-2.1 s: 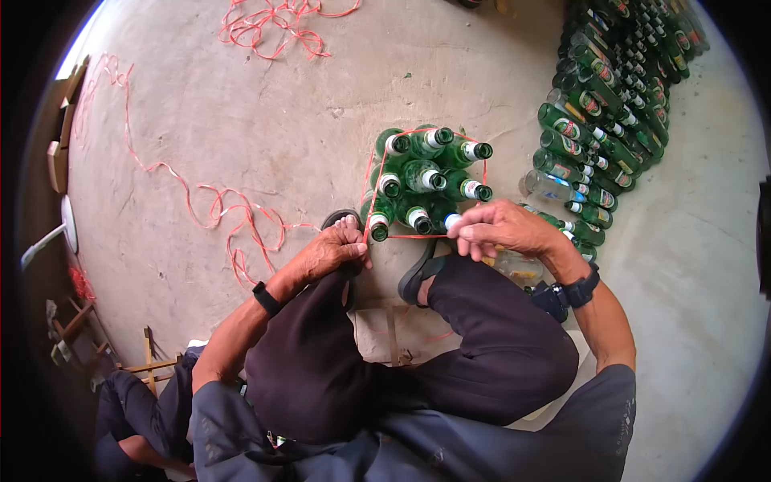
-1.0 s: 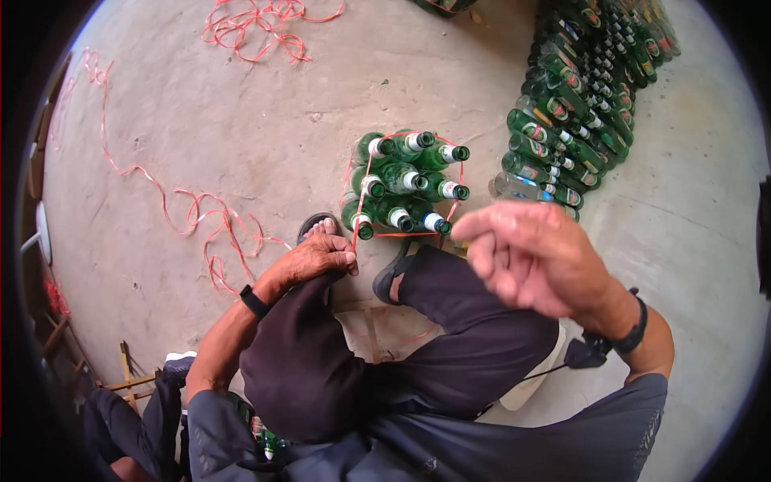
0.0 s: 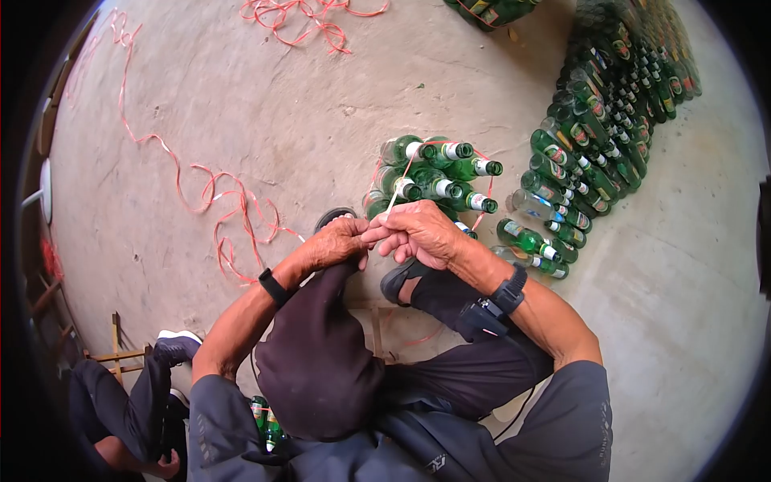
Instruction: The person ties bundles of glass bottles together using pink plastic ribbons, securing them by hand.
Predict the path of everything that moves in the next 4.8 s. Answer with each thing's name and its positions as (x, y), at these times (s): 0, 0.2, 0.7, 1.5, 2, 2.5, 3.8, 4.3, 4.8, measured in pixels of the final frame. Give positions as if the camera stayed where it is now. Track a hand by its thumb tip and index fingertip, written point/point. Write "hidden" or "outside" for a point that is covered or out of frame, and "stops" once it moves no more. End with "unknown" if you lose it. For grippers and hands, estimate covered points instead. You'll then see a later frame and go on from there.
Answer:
left hand: (381, 241)/(381, 249) (377, 221)/(373, 230) (392, 217)/(385, 225) (393, 228)/(392, 226) (403, 220)/(398, 219) (395, 225)/(390, 223) (385, 223)/(381, 221) (370, 235)/(369, 234) (378, 238)/(375, 239)
right hand: (386, 212)/(374, 222) (380, 219)/(376, 234) (379, 253)/(388, 243) (386, 248)/(397, 244) (398, 228)/(406, 226) (405, 233)/(410, 241) (401, 237)/(397, 249) (396, 231)/(387, 239) (394, 232)/(387, 239)

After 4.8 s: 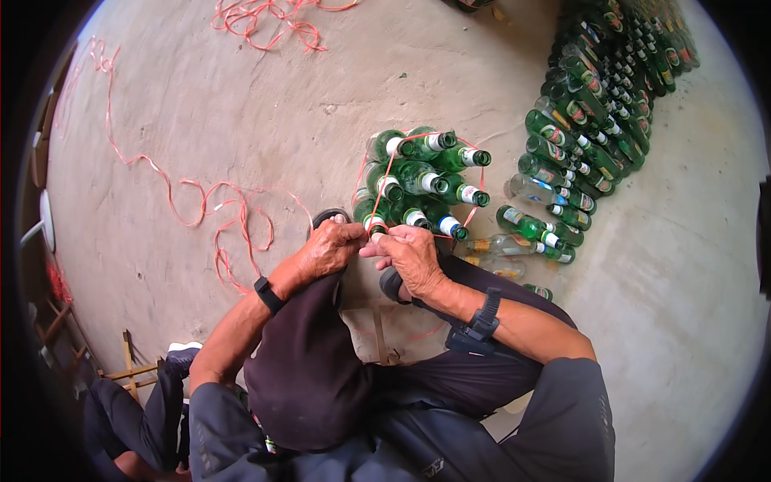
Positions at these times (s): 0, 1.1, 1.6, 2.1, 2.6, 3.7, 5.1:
pink plastic ribbon: (371, 224) (361, 257) (364, 248) (366, 241) (365, 243) (369, 247) (375, 241)
left hand: (364, 241)/(361, 242) (390, 189)/(393, 157) (437, 158)/(444, 140) (440, 160)/(449, 145) (439, 155)/(449, 141) (401, 217)/(384, 159) (380, 245)/(379, 249)
right hand: (378, 235)/(372, 242) (374, 228)/(360, 252) (369, 240)/(367, 247) (374, 239)/(372, 249) (372, 235)/(372, 244) (377, 237)/(374, 246) (372, 250)/(370, 256)

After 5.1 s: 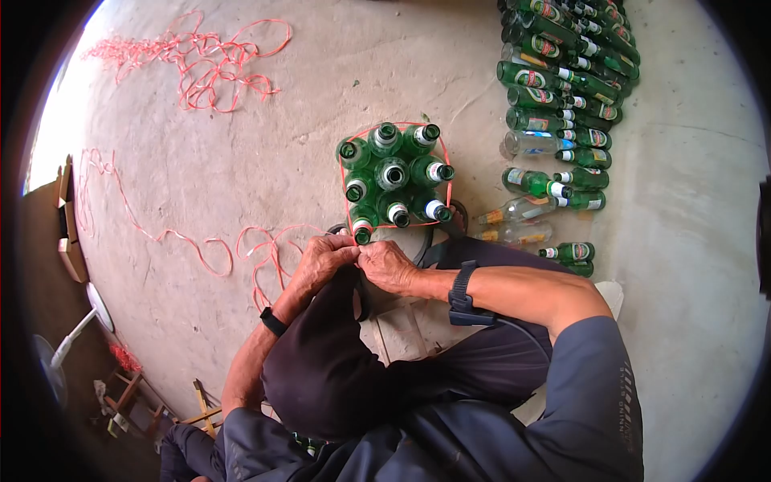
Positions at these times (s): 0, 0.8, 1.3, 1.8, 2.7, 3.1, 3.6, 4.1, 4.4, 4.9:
pink plastic ribbon: (358, 246) (350, 245) (342, 237) (351, 241) stops
green glass beer bottle: (531, 182) (531, 182) (531, 182) (531, 182) (531, 182) (536, 183) (566, 173) (461, 208) (444, 201) (428, 199)
right hand: (359, 254)/(362, 260) (361, 257)/(363, 242) (357, 255)/(361, 252) (359, 251)/(366, 238) (568, 178)/(577, 180) (556, 185)/(567, 192) (645, 211)/(644, 204) (529, 236)/(545, 236) (493, 219)/(504, 218) (450, 211)/(482, 221)

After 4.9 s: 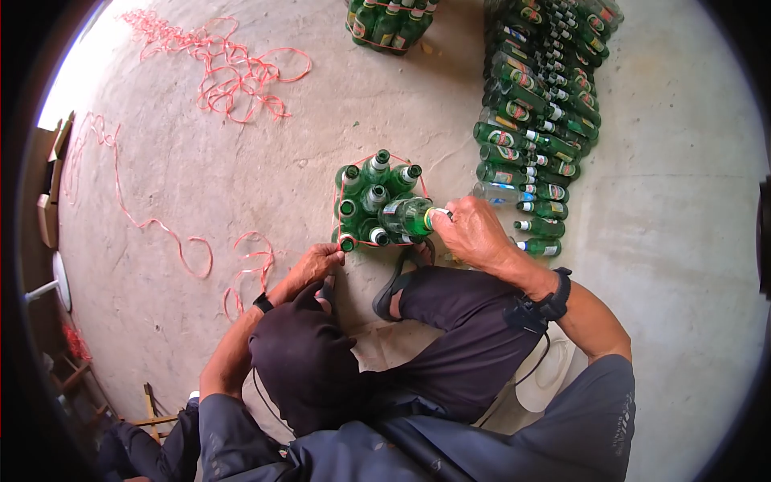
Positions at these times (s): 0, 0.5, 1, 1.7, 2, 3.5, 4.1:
green glass beer bottle: (412, 217) (407, 218) (409, 216) (406, 214) (403, 212) (373, 219) (371, 219)
left hand: (341, 254)/(340, 264) (341, 257)/(341, 255) (347, 242)/(338, 260) (344, 238)/(339, 264) (344, 239)/(341, 264) (352, 238)/(346, 260) (351, 235)/(341, 260)
right hand: (435, 213)/(457, 227) (419, 230)/(441, 232) (448, 231)/(448, 221) (433, 209)/(453, 216) (432, 206)/(452, 211) (383, 233)/(391, 233) (380, 229)/(387, 229)

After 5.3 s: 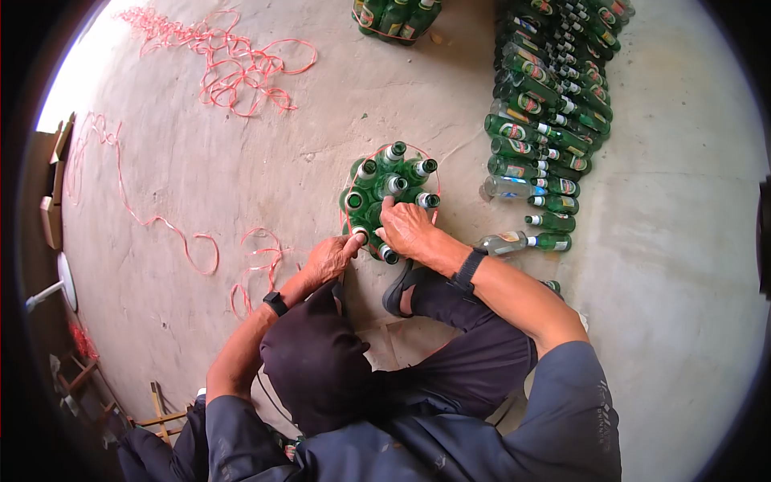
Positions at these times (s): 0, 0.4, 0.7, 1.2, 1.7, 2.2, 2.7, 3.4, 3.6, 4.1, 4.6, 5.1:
pink plastic ribbon: (353, 240) (349, 238) (349, 240) (359, 252) (351, 250) (347, 255) (349, 251) (354, 254) (353, 257) (351, 259) (352, 266) (348, 270)
left hand: (360, 235)/(349, 255) (357, 233)/(349, 257) (354, 235)/(348, 258) (359, 255)/(346, 251) (342, 272)/(342, 259) (334, 285)/(337, 279) (346, 258)/(357, 232) (350, 246)/(357, 226) (343, 251)/(347, 231) (315, 234)/(309, 227) (400, 453)/(404, 440) (330, 268)/(333, 262)
right hand: (379, 230)/(395, 215) (396, 265)/(399, 260) (392, 262)/(392, 260) (394, 272)/(407, 273) (358, 261)/(354, 262) (354, 252)/(351, 260) (353, 252)/(354, 267) (350, 262)/(352, 270) (350, 269)/(350, 266) (348, 267)/(351, 271) (352, 261)/(355, 275) (351, 268)/(352, 278)

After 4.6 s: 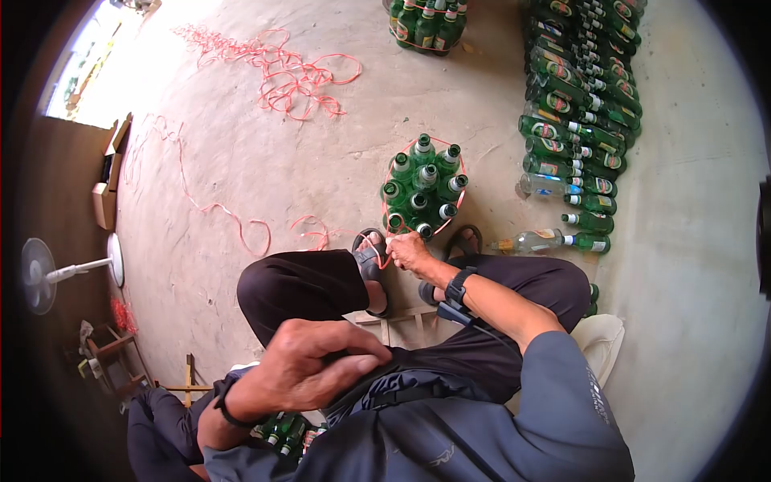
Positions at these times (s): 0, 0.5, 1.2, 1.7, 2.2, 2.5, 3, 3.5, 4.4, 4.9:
pink plastic ribbon: (385, 243) (379, 242) (395, 215) (403, 212) (404, 217) (404, 215) (404, 217) (403, 224) (404, 232) (407, 239)
left hand: (372, 364)/(381, 356) (362, 238)/(366, 234) (408, 228)/(398, 208) (405, 225)/(396, 210) (401, 228)/(400, 209) (403, 223)/(397, 209) (403, 223)/(399, 210) (393, 232)/(390, 235) (386, 219)/(410, 241) (398, 241)/(400, 247)
right hand: (385, 238)/(388, 251) (383, 241)/(383, 251) (396, 203)/(401, 210) (418, 206)/(423, 217) (415, 220)/(424, 225) (420, 216)/(427, 220) (416, 223)/(423, 226) (407, 234)/(415, 240) (405, 246)/(412, 244) (408, 246)/(413, 246)

